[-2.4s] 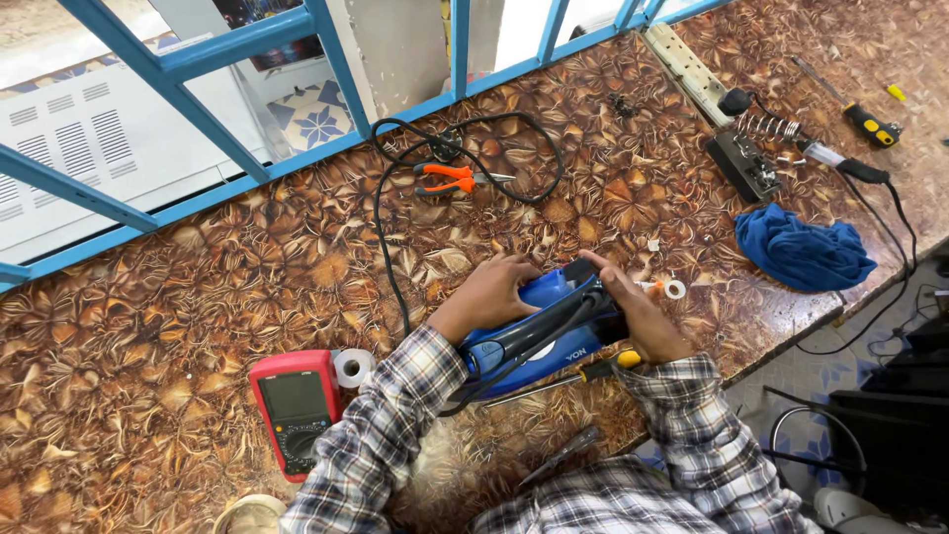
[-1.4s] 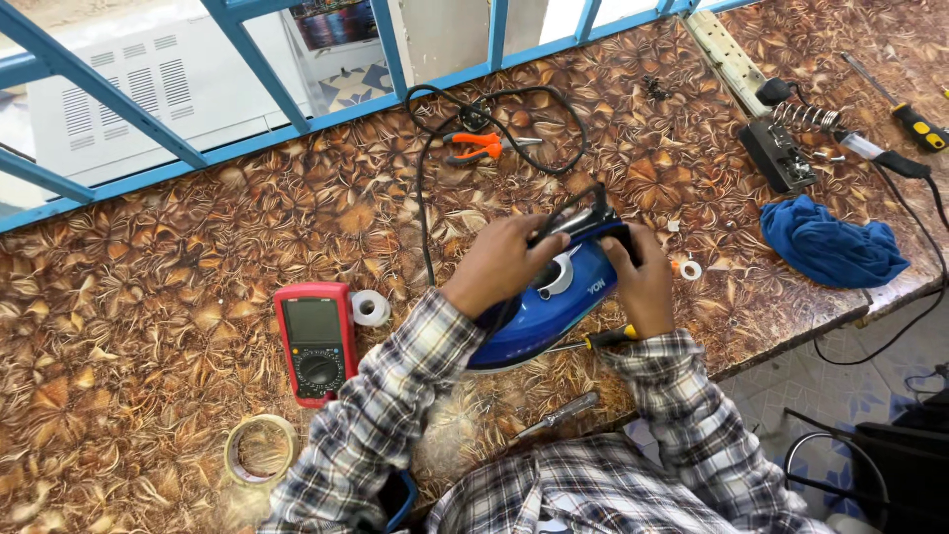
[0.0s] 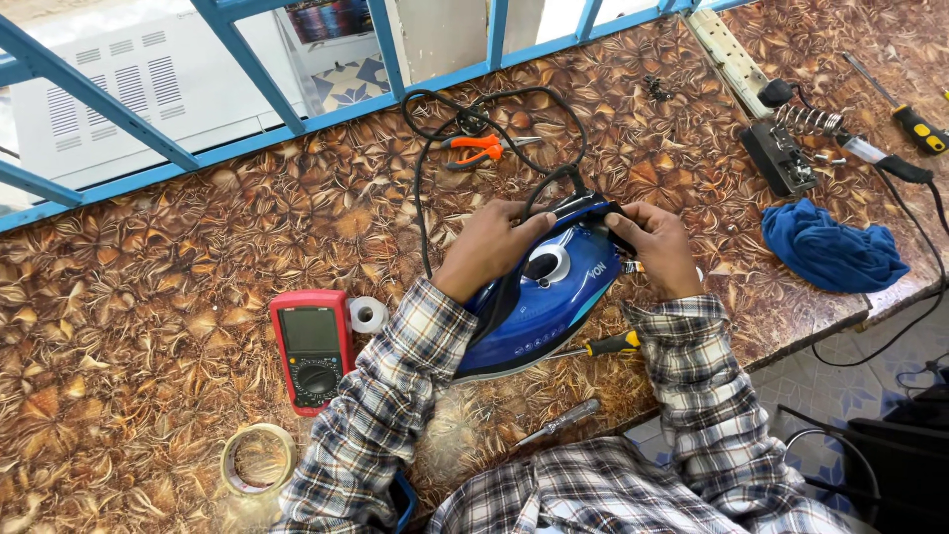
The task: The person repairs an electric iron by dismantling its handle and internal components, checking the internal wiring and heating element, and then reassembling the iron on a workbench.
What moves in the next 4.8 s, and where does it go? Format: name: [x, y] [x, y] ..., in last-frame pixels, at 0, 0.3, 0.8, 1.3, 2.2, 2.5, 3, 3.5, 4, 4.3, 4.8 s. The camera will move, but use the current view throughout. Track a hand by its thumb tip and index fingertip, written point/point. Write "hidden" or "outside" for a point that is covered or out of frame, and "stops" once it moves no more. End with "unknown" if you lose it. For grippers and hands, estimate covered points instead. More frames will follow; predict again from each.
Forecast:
blue and black electric iron: [537, 291] [532, 287] [568, 267] [617, 279] [727, 325] [712, 372] [735, 370] [772, 325] [772, 304] [747, 303] [746, 297]
left hand: [551, 219]/[553, 217] [552, 219]/[550, 216] [550, 283]/[540, 258] [582, 338]/[563, 312] [693, 334]/[677, 307] [683, 352]/[662, 322] [707, 346]/[708, 260] [781, 437]/[706, 290] [779, 363]/[721, 304] [764, 361]/[694, 311] [691, 290]/[697, 294]
right hand: [604, 214]/[606, 214] [602, 213]/[606, 209] [630, 240]/[636, 233] [621, 334]/[638, 311] [819, 362]/[779, 300] [808, 397]/[752, 327] [857, 348]/[814, 356] [867, 267]/[814, 277] [884, 272]/[835, 285] [840, 301]/[825, 303] [862, 307]/[821, 280]

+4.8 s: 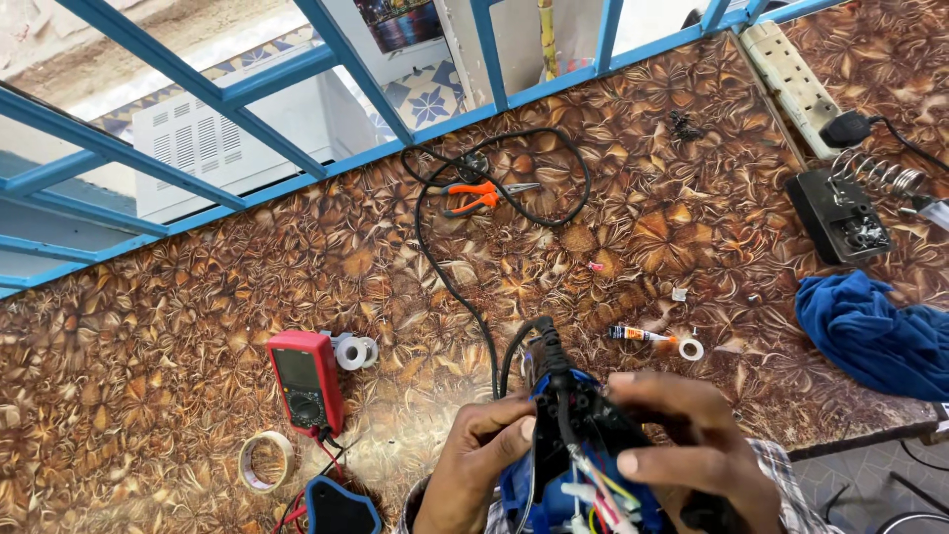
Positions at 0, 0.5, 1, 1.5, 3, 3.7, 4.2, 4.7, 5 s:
blue and black electric iron: [575, 452] [580, 450] [588, 443] [589, 450] [580, 433] [533, 483] [525, 482] stops
left hand: [543, 424]/[572, 419] [539, 430]/[556, 424] [553, 420]/[547, 406] [539, 424]/[537, 397] outside/[511, 384] outside/[504, 434] outside/[489, 457] outside/[488, 464] [470, 527]/[489, 461]
right hand: [645, 513]/[619, 467] [654, 479]/[622, 455] [666, 456]/[641, 446] [658, 449]/[633, 439] [621, 448]/[627, 392] outside/[588, 512] outside/[599, 500] outside/[606, 505] [605, 531]/[594, 492]

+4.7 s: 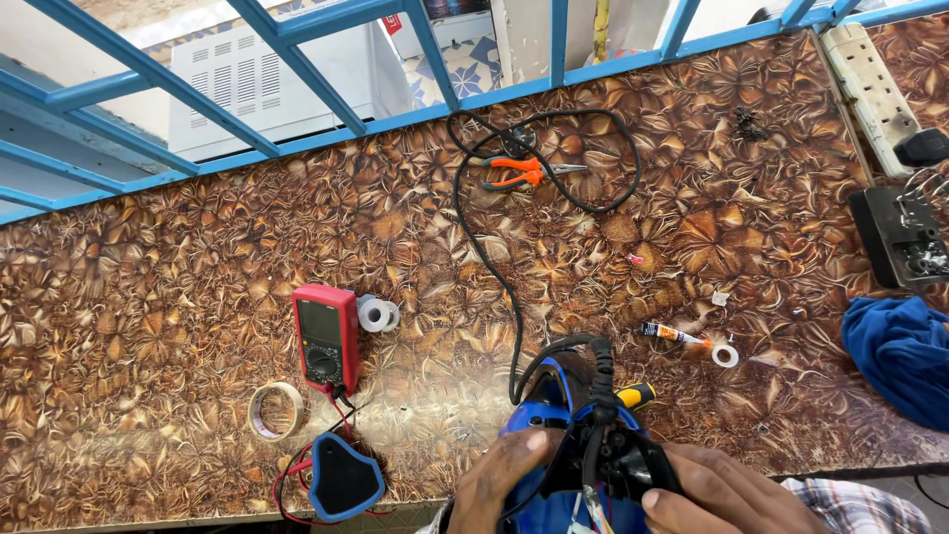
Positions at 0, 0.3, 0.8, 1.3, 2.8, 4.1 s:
blue and black electric iron: [575, 460] [574, 458] [585, 459] [571, 456] [565, 450] [541, 443]
left hand: [537, 531]/[542, 439] [522, 500]/[543, 436] outside/[558, 436] [549, 507]/[533, 407] [526, 502]/[521, 423] outside/[517, 433]
right hand: outside/[648, 498] [644, 524]/[641, 483] outside/[667, 426] [635, 504]/[632, 471] [649, 505]/[618, 493] [630, 483]/[607, 464]

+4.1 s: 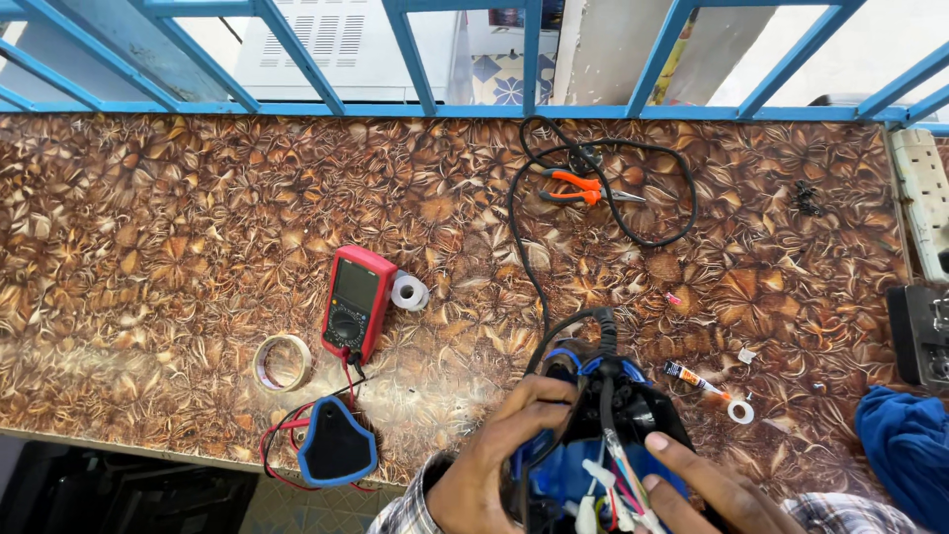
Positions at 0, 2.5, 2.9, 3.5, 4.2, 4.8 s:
blue and black electric iron: [596, 445] [563, 469] [564, 467] [593, 384] [639, 414] [563, 417]
left hand: outside/[587, 428] [500, 430]/[511, 419] [498, 443]/[500, 410] [607, 468]/[514, 342] [662, 499]/[567, 337] [658, 485]/[603, 384]
right hand: [663, 506]/[645, 481] [622, 432]/[591, 400] [625, 444]/[602, 416] [709, 463]/[642, 330] outside/[638, 379] [648, 428]/[605, 413]

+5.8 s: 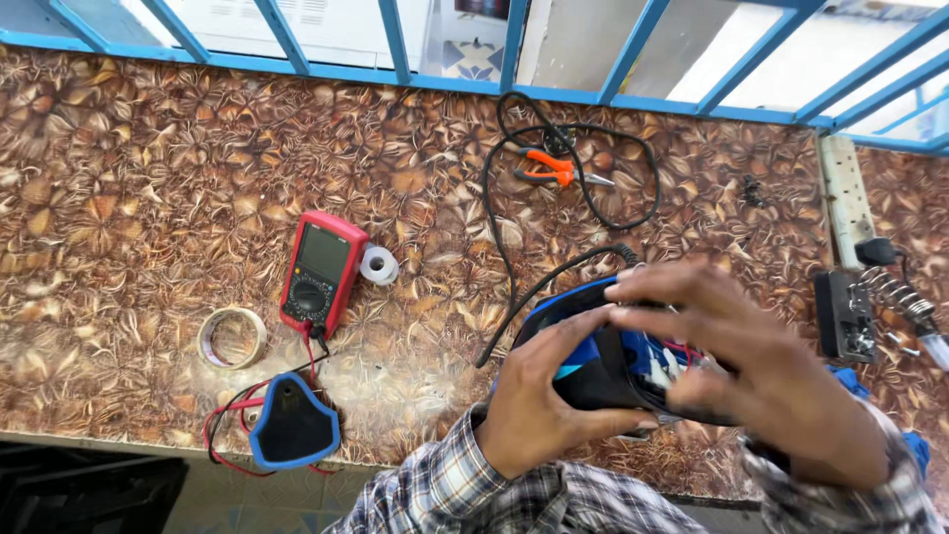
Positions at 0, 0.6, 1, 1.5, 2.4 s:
blue and black electric iron: [608, 353] [570, 360] [548, 365] [588, 379] [600, 413]
left hand: [650, 426]/[616, 307] [647, 438]/[598, 312] [640, 439]/[591, 326] [561, 461]/[592, 400] [646, 468]/[638, 381]
right hand: [666, 379]/[614, 312] [636, 428]/[625, 301] [636, 448]/[616, 316] [756, 423]/[720, 352] [709, 492]/[662, 432]

